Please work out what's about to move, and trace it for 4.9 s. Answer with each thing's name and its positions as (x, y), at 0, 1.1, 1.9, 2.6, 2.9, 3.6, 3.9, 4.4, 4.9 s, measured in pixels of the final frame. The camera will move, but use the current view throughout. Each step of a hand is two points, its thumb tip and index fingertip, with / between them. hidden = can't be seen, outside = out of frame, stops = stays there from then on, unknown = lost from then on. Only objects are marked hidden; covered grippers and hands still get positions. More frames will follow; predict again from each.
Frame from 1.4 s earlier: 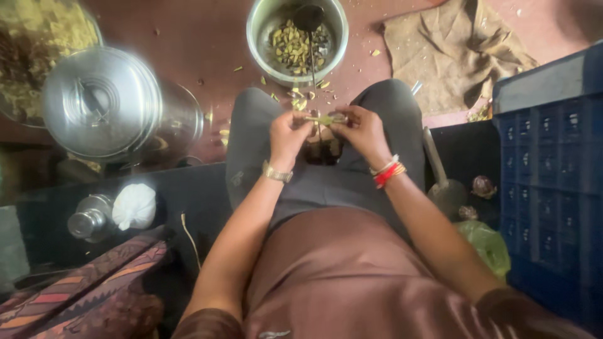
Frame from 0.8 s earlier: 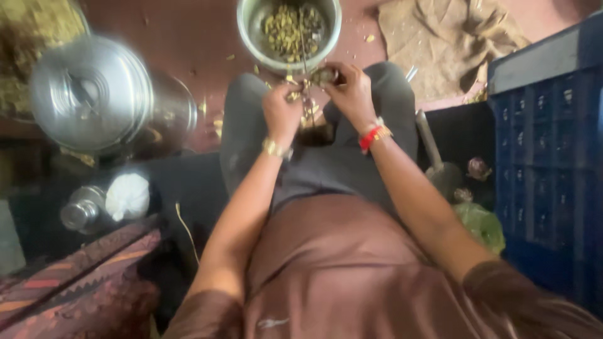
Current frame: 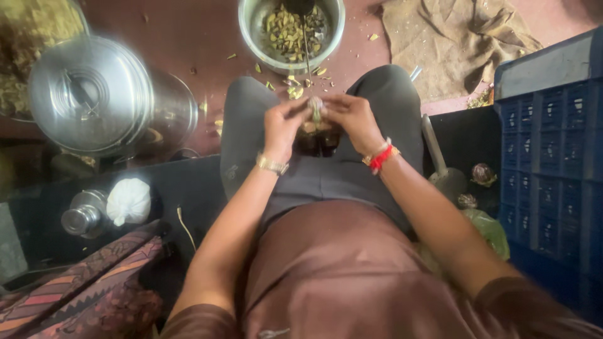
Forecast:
small purple eggplant: (317, 108) (312, 110) (310, 111) (314, 100) (310, 104) (308, 96) (309, 103) (311, 115) (289, 114)
left hand: (309, 107)/(309, 96) (309, 118)/(307, 106) (311, 118)/(309, 108) (307, 107)/(305, 93) (315, 114)/(308, 95) (301, 91)/(300, 87) (303, 101)/(303, 98) (313, 112)/(317, 99) (280, 99)/(292, 89)
right hand: (322, 110)/(320, 97) (326, 115)/(322, 103) (323, 115)/(318, 105) (330, 99)/(320, 89) (322, 107)/(316, 90) (328, 92)/(324, 88) (324, 103)/(321, 95) (355, 102)/(339, 105) (379, 62)/(359, 56)

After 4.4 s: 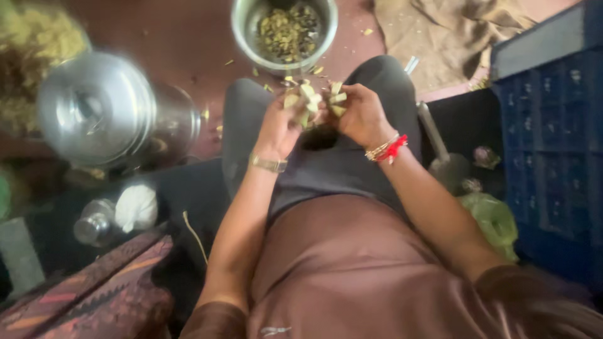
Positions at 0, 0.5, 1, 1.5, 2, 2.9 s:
small purple eggplant: (303, 104) (283, 105) (297, 92) (307, 95) (302, 92) (310, 90)
left hand: (305, 100)/(308, 87) (272, 90)/(284, 80) (280, 94)/(286, 77) (302, 98)/(300, 88) (300, 101)/(296, 81) (298, 96)/(299, 90)
right hand: (347, 88)/(331, 92) (367, 45)/(347, 42) (302, 103)/(304, 85) (317, 93)/(313, 86) (319, 93)/(311, 83) (328, 87)/(318, 84)

